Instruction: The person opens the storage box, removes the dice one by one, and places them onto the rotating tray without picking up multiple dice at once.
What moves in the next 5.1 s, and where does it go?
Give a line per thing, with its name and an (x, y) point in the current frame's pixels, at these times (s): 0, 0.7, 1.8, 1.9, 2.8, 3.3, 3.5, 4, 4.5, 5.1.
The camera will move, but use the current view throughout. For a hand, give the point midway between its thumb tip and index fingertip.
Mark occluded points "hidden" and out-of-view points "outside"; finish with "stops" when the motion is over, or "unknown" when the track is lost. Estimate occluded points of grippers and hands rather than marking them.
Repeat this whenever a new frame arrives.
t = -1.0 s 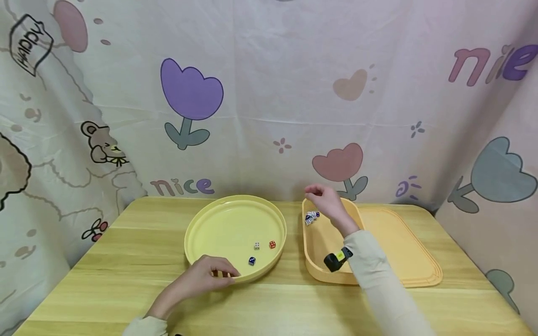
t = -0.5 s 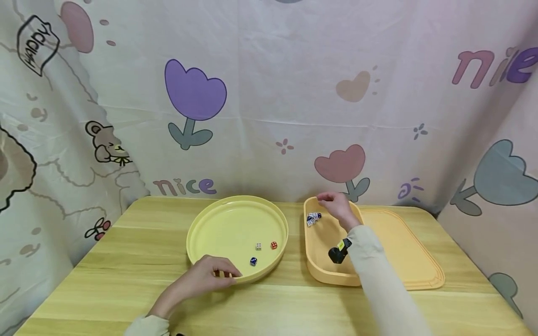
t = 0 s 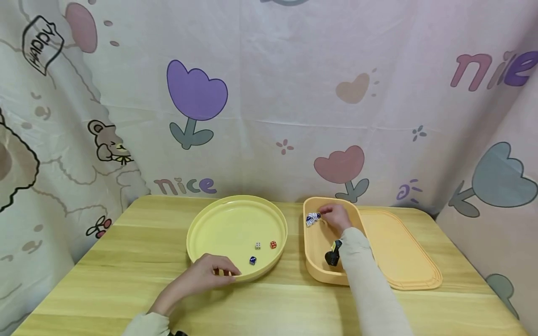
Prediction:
dark blue die: (319, 216) (318, 216) (325, 203) (323, 202) (299, 216) (277, 239) (269, 244) (266, 246) (265, 262) (265, 262)
right hand: (317, 216) (315, 219) (321, 207) (320, 205) (293, 220) (271, 243) (263, 248) (259, 250) (260, 249) (261, 245)

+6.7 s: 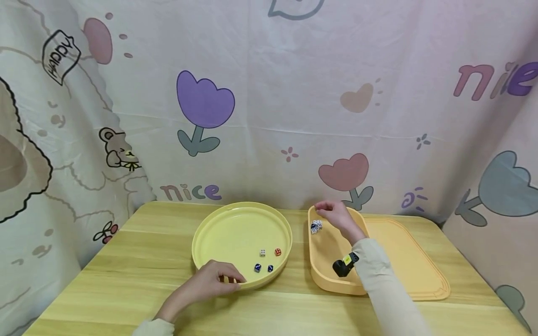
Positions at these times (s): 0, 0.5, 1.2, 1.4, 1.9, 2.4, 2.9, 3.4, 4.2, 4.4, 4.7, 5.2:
white die with blue pips: (319, 225) (319, 225) (319, 225) (319, 225) (319, 225) (321, 225) (325, 222) (326, 215) (301, 231) (290, 237) (280, 246) (276, 243)
right hand: (312, 211) (313, 218) (316, 229) (317, 229) (316, 231) (318, 231) (321, 227) (322, 219) (296, 236) (284, 242) (274, 250) (269, 249)

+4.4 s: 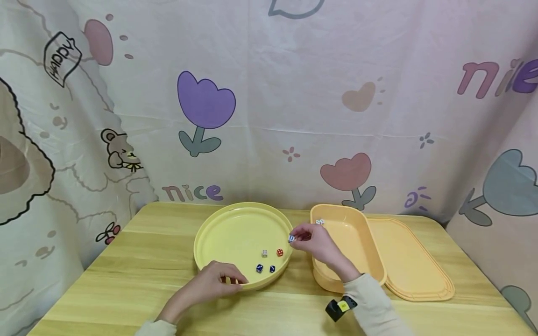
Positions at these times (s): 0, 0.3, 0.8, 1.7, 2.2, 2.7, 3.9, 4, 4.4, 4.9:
white die with blue pips: (292, 238) (281, 246) (277, 244) (275, 257) stops
right hand: (286, 242) (276, 251) (271, 249) (269, 248) (269, 250) (276, 241) (316, 213) (317, 215) (320, 223) (318, 224)

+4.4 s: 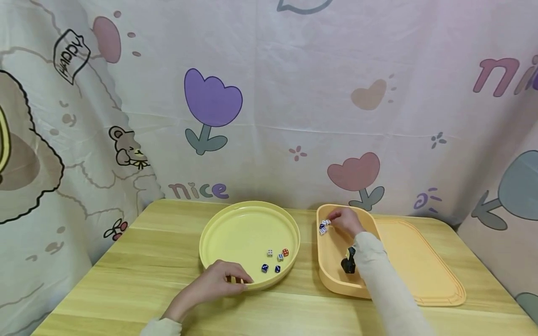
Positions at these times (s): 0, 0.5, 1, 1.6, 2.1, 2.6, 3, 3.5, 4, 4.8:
white die: (328, 222) (328, 222) (327, 223) (333, 214) (324, 206) (296, 223) (282, 248) (275, 256) (273, 257) (272, 270)
right hand: (327, 224) (324, 225) (324, 227) (329, 216) (320, 209) (291, 227) (276, 252) (268, 261) (266, 261) (268, 256)

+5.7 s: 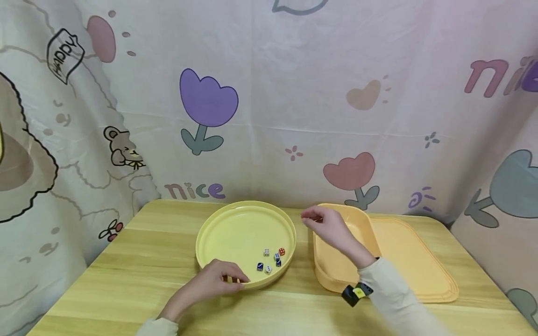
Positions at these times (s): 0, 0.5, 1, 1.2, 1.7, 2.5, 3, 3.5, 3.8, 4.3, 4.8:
white die: (319, 221) (319, 221) (319, 221) (319, 221) (319, 221) (320, 221) (328, 213) (311, 211) (295, 219) (274, 234) (269, 238)
right hand: (298, 220) (313, 212) (317, 212) (317, 215) (316, 224) (317, 225) (323, 217) (307, 216) (290, 223) (269, 238) (264, 242)

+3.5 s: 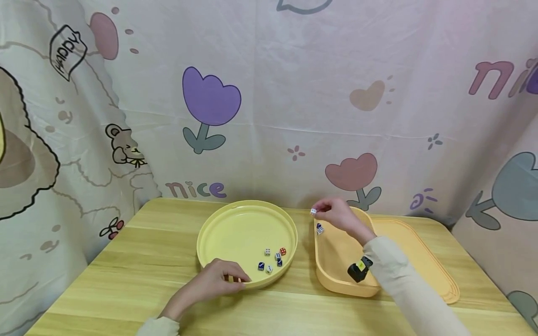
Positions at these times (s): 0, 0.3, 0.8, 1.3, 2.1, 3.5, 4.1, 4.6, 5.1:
white die: (314, 211) (297, 219) (276, 233) (271, 238) (268, 248) stops
right hand: (308, 216) (292, 223) (271, 238) (266, 242) (272, 239) (313, 216) (320, 225) (319, 231) (318, 233)

